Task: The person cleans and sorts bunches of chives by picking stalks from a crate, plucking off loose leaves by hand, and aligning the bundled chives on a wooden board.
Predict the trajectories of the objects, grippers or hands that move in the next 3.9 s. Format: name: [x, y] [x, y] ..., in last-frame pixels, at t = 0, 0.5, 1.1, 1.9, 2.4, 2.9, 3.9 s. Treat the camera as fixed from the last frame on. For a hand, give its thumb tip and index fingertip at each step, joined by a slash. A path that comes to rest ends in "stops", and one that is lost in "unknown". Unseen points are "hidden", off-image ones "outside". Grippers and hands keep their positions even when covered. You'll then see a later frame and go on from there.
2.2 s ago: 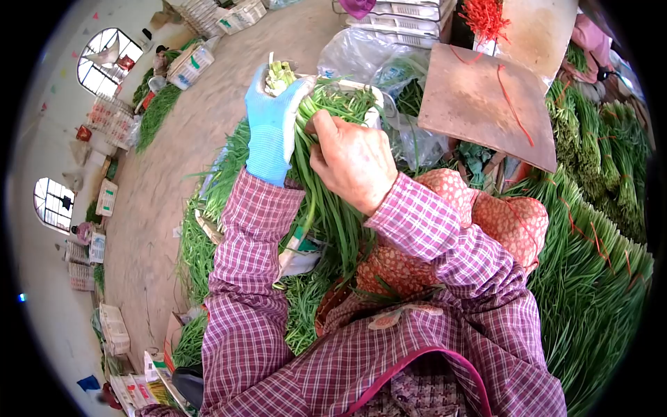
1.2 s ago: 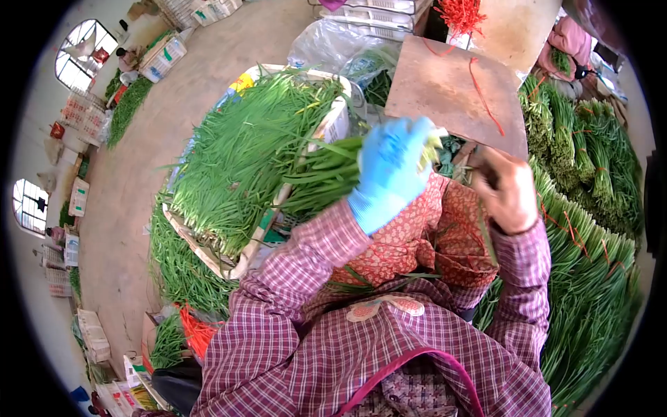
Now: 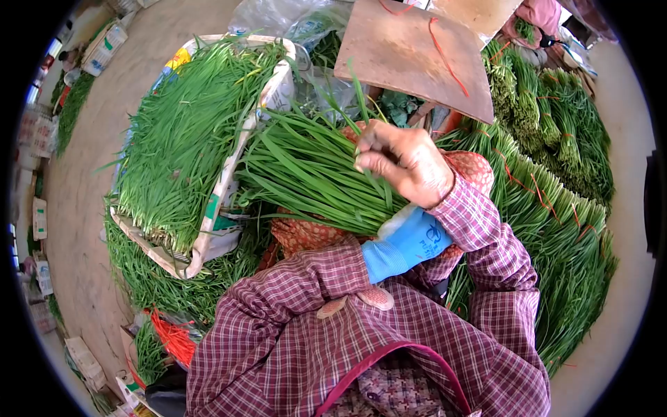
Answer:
bunch of green chives: [323, 177] [326, 181] [318, 169] [305, 177] [223, 167] [223, 164] [132, 140]
left hand: [437, 237]/[452, 220] [435, 241]/[450, 225] [428, 242]/[440, 233] [272, 197]/[240, 163] [147, 161]/[126, 124] [175, 108]/[161, 78] unknown
right hand: [361, 165]/[365, 154] [348, 182]/[334, 167] [353, 220]/[350, 213] [397, 77]/[395, 70] [275, 131]/[271, 116] [297, 38]/[310, 30] [321, 51]/[308, 42]

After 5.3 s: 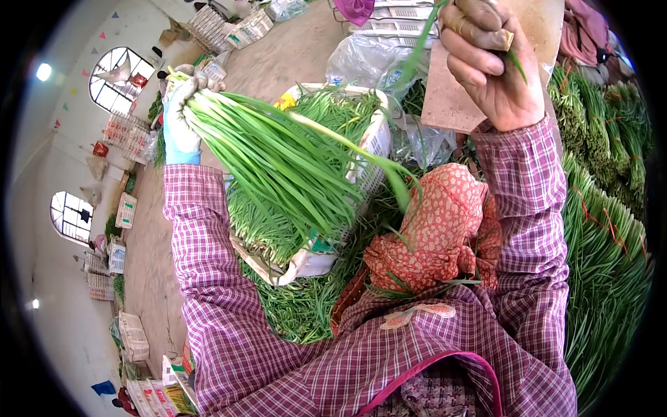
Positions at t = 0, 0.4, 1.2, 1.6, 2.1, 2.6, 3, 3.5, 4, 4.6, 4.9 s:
bunch of green chives: [269, 156] [303, 153] [385, 151] [361, 154] [305, 138] [300, 131] [308, 134] [298, 133] [302, 124] stops
left hand: [190, 83]/[191, 70] [251, 76]/[252, 59] [386, 72]/[381, 51] [342, 66]/[343, 42] [221, 69]/[221, 58] [231, 61]/[230, 52] [238, 55]/[236, 52] [192, 64]/[193, 62] [189, 56]/[189, 55] [198, 50]/[200, 52] [207, 47]/[208, 47]
right hand: outside/[503, 33] outside outside unknown

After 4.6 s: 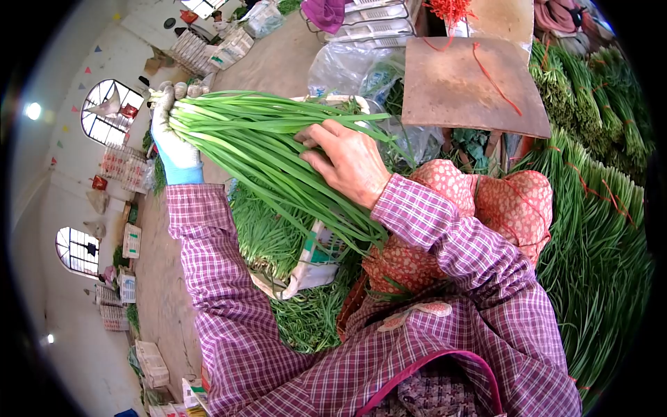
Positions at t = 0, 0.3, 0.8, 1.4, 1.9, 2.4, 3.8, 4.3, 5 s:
bunch of green chives: [271, 144] [270, 141] [271, 155] [277, 97] [408, 7] outside [487, 63] [472, 82] [469, 81]
red tying string: [494, 81] [494, 81] [494, 81] [494, 81] [494, 81] [494, 81] [457, 88] [456, 114] [456, 114]
left hand: [166, 90]/[169, 91] [173, 86]/[175, 86] [179, 92]/[179, 91] [228, 6]/[221, 2] unknown
right hand: [311, 156]/[309, 141] [304, 148]/[307, 135] [361, 162]/[364, 157] [265, 130]/[302, 21] [311, 40]/outside unknown

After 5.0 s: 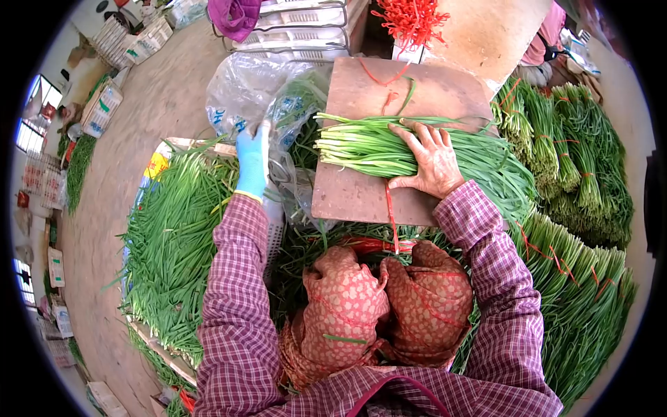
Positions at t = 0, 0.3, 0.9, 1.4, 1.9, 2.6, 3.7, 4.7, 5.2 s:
left hand: [268, 121]/[272, 123] [310, 104]/[317, 103] [334, 155]/[317, 155] [281, 154]/[273, 152] [352, 163]/[349, 158] [367, 142]/[351, 140] [130, 370]/[124, 351] [315, 134]/[313, 135] [305, 347]/[303, 336]
right hand: [391, 188]/[395, 125] [396, 182]/[398, 114] [387, 190]/[392, 123] [388, 182]/[393, 122] [393, 151]/[402, 119] [394, 145]/[401, 120] [395, 141]/[400, 117] stops

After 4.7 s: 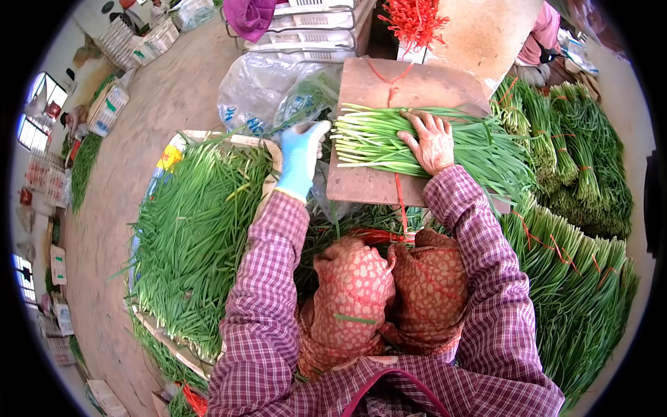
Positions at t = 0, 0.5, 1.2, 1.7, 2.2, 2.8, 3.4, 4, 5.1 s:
bunch of green chives: hidden hidden hidden hidden hidden [252, 202] [254, 190] [239, 188] [216, 215]
left hand: [326, 124]/[325, 126] [314, 327]/[313, 316] [261, 341]/[252, 326] [206, 320]/[198, 305] [251, 214]/[241, 199] [254, 214]/[247, 195] [259, 213]/[236, 189] [251, 222]/[227, 197] [240, 252]/[214, 196]
right hand: [400, 133]/[405, 112] [401, 131]/[406, 109] [307, 204]/[293, 177] [337, 212]/[334, 193] [345, 220]/[342, 207] [340, 233]/[338, 218] [325, 218]/[323, 194] [214, 161]/[244, 121] [174, 196]/[169, 161]

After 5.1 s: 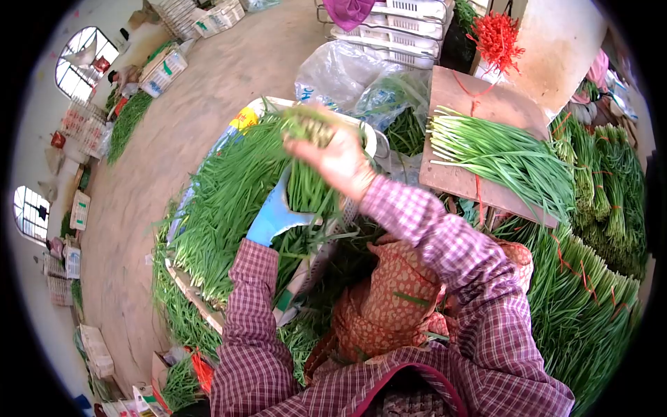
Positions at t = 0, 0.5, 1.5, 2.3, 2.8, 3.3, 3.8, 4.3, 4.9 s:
bunch of green chives: [311, 179] [379, 215] [333, 305] [297, 281] [297, 294] [284, 288] [267, 284] [268, 282] [278, 285]
left hand: [320, 221]/[297, 164] [267, 256]/[260, 227] [332, 362]/[347, 346] [301, 341]/[312, 312] [291, 343]/[305, 328] [280, 344]/[283, 312] [266, 335]/[271, 318] [267, 336]/[273, 313] [283, 322]/[274, 293]
right hand: [288, 148]/[286, 115] [485, 72]/[480, 25] [344, 204]/[327, 160] [334, 268]/[337, 239] [356, 227]/[366, 218] [430, 171]/[437, 167] [332, 271]/[339, 213] [394, 195]/[386, 193] [321, 279]/[312, 241]

